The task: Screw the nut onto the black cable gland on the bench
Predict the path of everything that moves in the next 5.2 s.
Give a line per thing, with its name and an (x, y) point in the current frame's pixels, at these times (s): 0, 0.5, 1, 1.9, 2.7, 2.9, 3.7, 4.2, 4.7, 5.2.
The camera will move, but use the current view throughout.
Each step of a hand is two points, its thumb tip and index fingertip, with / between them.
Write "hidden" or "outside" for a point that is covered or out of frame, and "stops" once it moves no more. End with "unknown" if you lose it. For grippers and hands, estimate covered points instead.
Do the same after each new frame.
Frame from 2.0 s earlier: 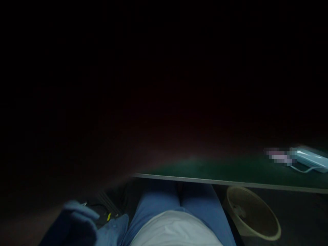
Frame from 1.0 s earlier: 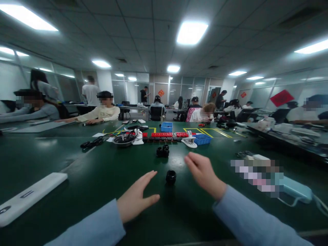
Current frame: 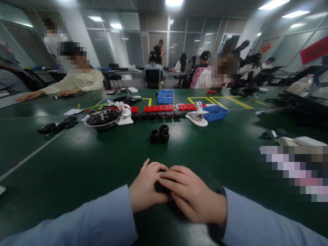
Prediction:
black cable gland with nut: (162, 184) (172, 183) stops
right hand: (173, 194)/(158, 183) (168, 192)/(165, 177) (164, 196)/(164, 173) (171, 188)/(166, 173) (177, 213)/(180, 206) (182, 166)/(179, 161) (181, 170)/(176, 160) (171, 191)/(171, 171) (172, 189)/(169, 175) (173, 191)/(168, 176)

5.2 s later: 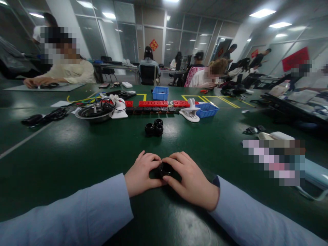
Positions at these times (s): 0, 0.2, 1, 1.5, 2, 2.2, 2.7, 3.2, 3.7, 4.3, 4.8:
right hand: (166, 176)/(162, 163) (167, 176)/(162, 163) (156, 197)/(154, 184) (173, 160)/(171, 161) (174, 153)/(170, 153) (175, 154)/(170, 154) (175, 154)/(169, 154) (175, 154)/(169, 155) (174, 155)/(169, 156) (166, 174)/(164, 157) (164, 177)/(162, 164)

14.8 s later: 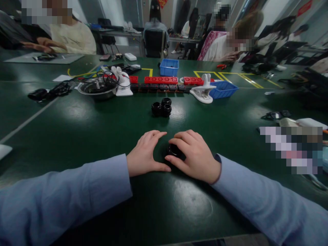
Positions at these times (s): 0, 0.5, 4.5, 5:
left hand: (171, 169)/(167, 135) (169, 160)/(168, 150) unknown

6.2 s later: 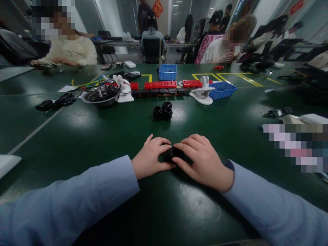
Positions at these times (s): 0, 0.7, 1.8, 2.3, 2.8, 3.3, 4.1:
black cable gland with nut: (174, 154) (172, 154) (177, 153) (175, 151) (173, 147) (175, 150) (175, 149)
right hand: (174, 157)/(174, 149) (173, 165)/(164, 157) (183, 137)/(181, 132) (181, 139)/(178, 136) (179, 145)/(175, 137) (172, 161)/(173, 144) (172, 161)/(170, 147)

